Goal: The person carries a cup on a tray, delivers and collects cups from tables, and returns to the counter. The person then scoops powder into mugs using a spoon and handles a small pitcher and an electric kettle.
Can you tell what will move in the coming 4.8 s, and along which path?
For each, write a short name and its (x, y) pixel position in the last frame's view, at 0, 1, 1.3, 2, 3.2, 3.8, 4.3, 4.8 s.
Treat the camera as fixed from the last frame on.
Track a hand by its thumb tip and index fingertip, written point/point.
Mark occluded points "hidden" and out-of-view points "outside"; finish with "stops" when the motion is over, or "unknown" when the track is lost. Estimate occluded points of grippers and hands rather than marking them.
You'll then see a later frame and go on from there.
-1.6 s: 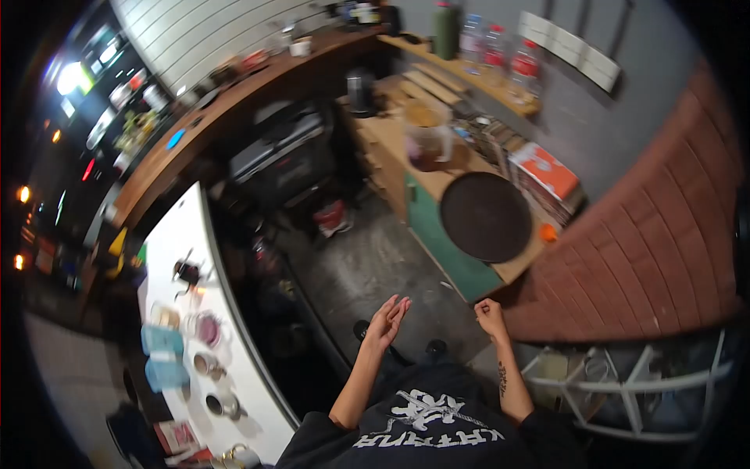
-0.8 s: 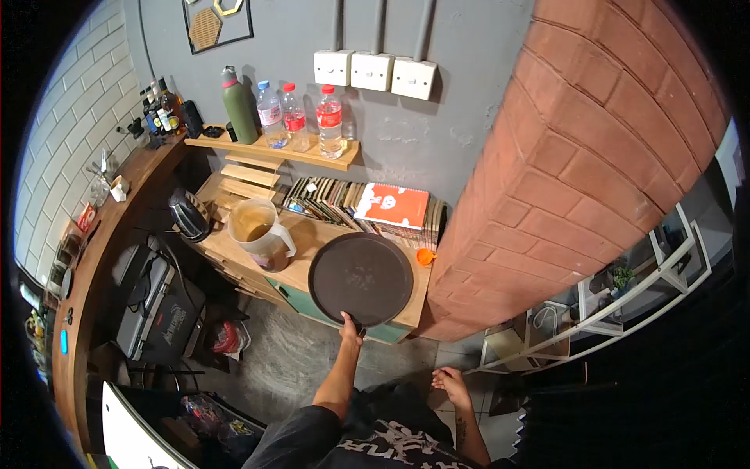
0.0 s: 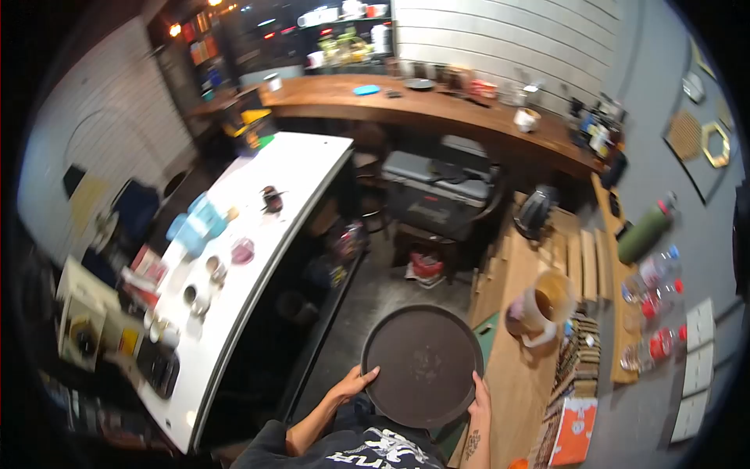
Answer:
round dark brown serving tray: (422, 366) (272, 380) (255, 394) (251, 389) (245, 418) outside outside (156, 459)
white mug with purple drink: (216, 270) (216, 270) (216, 270) (215, 267) (206, 424) outside outside (138, 457)
left hand: (379, 371)/(381, 368) (226, 426)/(235, 409) (223, 442)/(227, 427) (229, 436)/(226, 418) outside/(225, 456) outside outside outside
right hand: (476, 371)/(467, 369) (269, 346)/(273, 341) (242, 347)/(246, 347) (213, 274)/(216, 283) (216, 426)/(226, 429) (157, 446)/(156, 442) (137, 443)/(147, 440) (130, 424)/(138, 426)

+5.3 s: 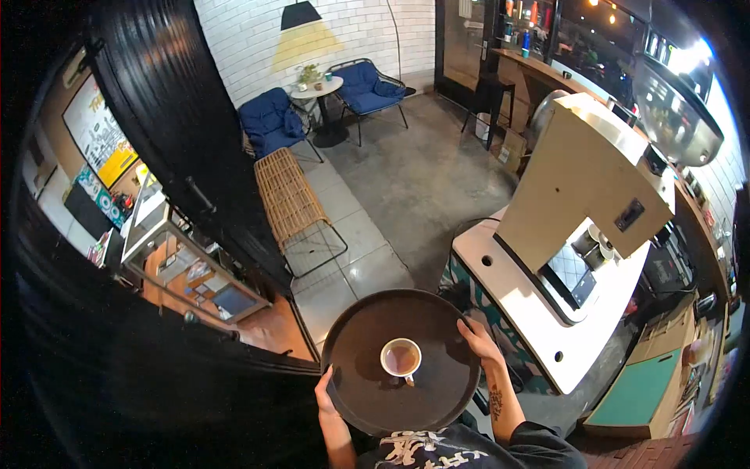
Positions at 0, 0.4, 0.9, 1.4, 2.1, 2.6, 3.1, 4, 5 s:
round dark brown serving tray: (401, 363) (376, 267) (357, 181) (361, 141) (391, 96) (400, 74) (395, 66) (348, 64) (332, 72)
white mug with purple drink: (401, 358) (375, 262) (359, 179) (362, 140) (391, 95) (400, 74) (395, 66) (347, 64) (330, 72)
left hand: (327, 368)/(339, 358) (312, 257)/(324, 256) (313, 170)/(324, 174) (326, 130)/(335, 135) (362, 88)/(369, 94) (376, 69)/(381, 73) (371, 66)/(375, 68) (330, 69)/(333, 75) (322, 71)/(324, 77)
right hand: (457, 323)/(455, 321) (431, 241)/(437, 248) (402, 169)/(404, 180) (399, 134)/(399, 143) (421, 92)/(421, 99) (424, 70)/(425, 76) (416, 61)/(417, 66) (360, 55)/(361, 58) (339, 66)/(338, 69)

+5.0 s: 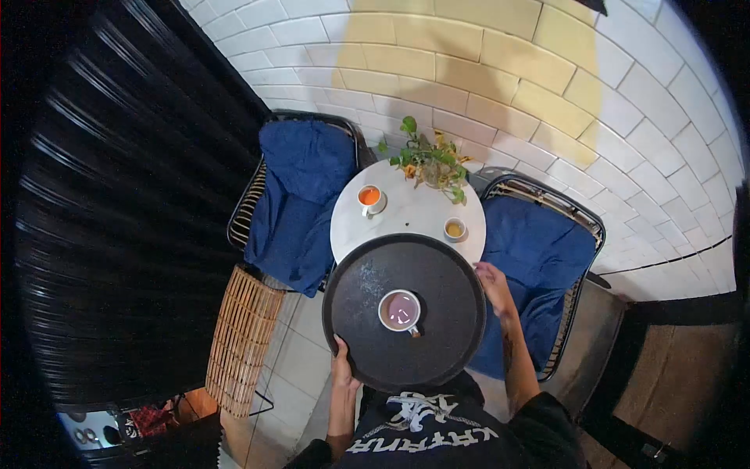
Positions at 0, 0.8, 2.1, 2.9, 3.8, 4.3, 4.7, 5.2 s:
round dark brown serving tray: (404, 313) (366, 301) (412, 298) (373, 322) (347, 313) (320, 301) (330, 282) (432, 337)
white mug with purple drink: (400, 311) (365, 301) (415, 291) (461, 233) hidden hidden (461, 227) (461, 227)
teal paper cup with white inside: (455, 230) (446, 228) (424, 229) (424, 229) (424, 229) (429, 231) (419, 248) (434, 386)
left hand: (338, 336)/(349, 331) (314, 335)/(326, 330) (362, 316)/(375, 319) (329, 353)/(341, 354) (300, 342)/(317, 343) (272, 324)/(287, 327) (280, 299)/(293, 302) (374, 309)/(386, 310)
right hand: (477, 272)/(474, 266) (439, 235)/(450, 221) (411, 309)/(413, 266) (451, 245)/(466, 218) (429, 250)/(432, 214) (424, 242)/(433, 219) (417, 257)/(428, 229) (423, 386)/(456, 376)

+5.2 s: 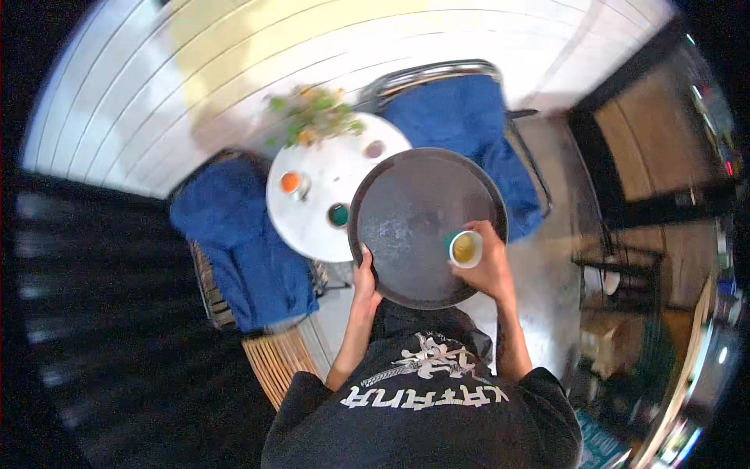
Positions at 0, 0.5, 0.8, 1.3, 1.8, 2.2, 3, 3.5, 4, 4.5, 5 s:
round dark brown serving tray: (428, 229) (547, 316) (579, 314) (626, 298) (631, 275) (610, 265) (584, 271) (584, 269) (590, 266) (605, 265) (608, 318)
teal paper cup with white inside: (464, 249) (572, 338) (603, 327) (640, 312) (655, 295) (641, 289) hidden hidden hidden (627, 286) (642, 329)
left hand: (364, 247)/(375, 244) (526, 284)/(519, 287) (577, 266)/(564, 272) (629, 259)/(618, 255) (631, 243)/(621, 246) (612, 238)/(595, 240) (580, 250)/(568, 257) (580, 248)/(566, 256) (587, 245)/(573, 250) (607, 240)/(592, 241) (625, 285)/(614, 285)
right hand: (456, 260)/(472, 225) (560, 338)/(579, 333) (593, 323)/(607, 327) (635, 303)/(643, 306) (651, 290)/(654, 290) (637, 283)/(638, 286) (613, 271)/(613, 273) (617, 269)/(617, 271) (617, 272)/(617, 274) (625, 281)/(625, 285) (644, 319)/(640, 332)

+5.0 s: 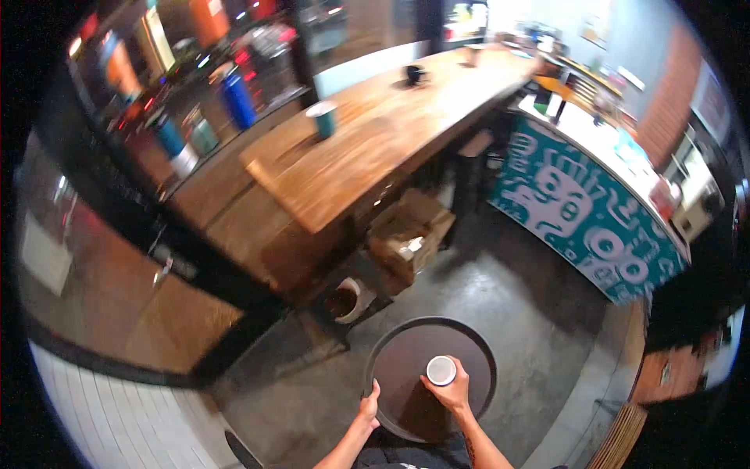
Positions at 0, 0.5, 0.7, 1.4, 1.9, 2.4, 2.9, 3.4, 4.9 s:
round dark brown serving tray: (430, 380) (589, 407) (611, 400) (672, 325) (694, 313) (706, 304) (711, 282) (708, 254) (671, 159)
teal paper cup with white inside: (441, 371) (605, 406) (604, 401) (673, 326) (694, 312) (706, 305) (711, 284) (708, 254) (671, 160)
left hand: (374, 382)/(380, 382) (559, 386)/(547, 391) (588, 378)/(577, 383) (667, 294)/(656, 303) (693, 283)/(687, 291) (704, 282)/(699, 288) (708, 264)/(698, 265) (704, 239)/(700, 245) (668, 158)/(665, 162)
right hand: (423, 376)/(443, 359) (592, 415)/(611, 392) (626, 420)/(649, 394) (688, 347)/(681, 355) (702, 336)/(697, 342) (714, 322)/(709, 329) (718, 297)/(715, 300) (716, 261)/(714, 267) (672, 154)/(672, 158)

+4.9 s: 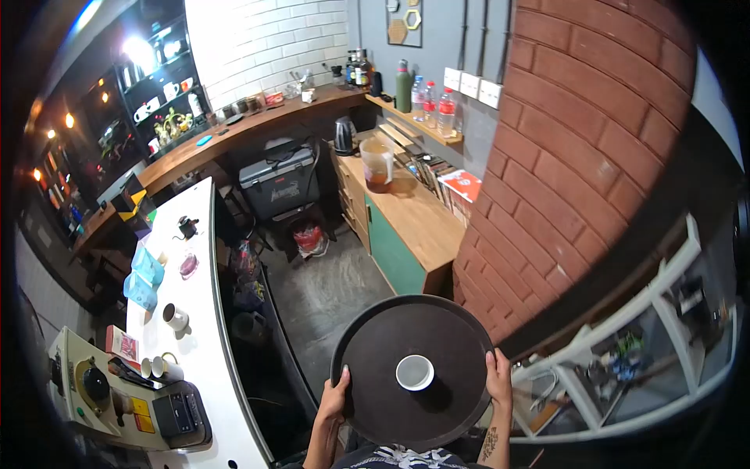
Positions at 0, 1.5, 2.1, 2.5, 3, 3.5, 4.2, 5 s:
round dark brown serving tray: (412, 372) (410, 220) (419, 227) (415, 223) (415, 223) hidden hidden hidden
teal paper cup with white inside: (415, 373) (412, 220) (420, 217) (417, 215) (289, 242) (205, 335) (187, 355) (180, 352)
left hand: (347, 364)/(355, 368) (381, 214)/(377, 230) (388, 220)/(382, 237) (356, 231)/(357, 247) (278, 258)/(274, 256) (213, 326)/(195, 339) (193, 345)/(181, 363) (162, 359)/(150, 377)
right hand: (489, 351)/(488, 360) (431, 226)/(441, 216) (410, 221)/(424, 213) (408, 220)/(417, 212) (286, 254)/(285, 242) (214, 340)/(200, 336) (185, 335)/(169, 344) (153, 359)/(145, 373)

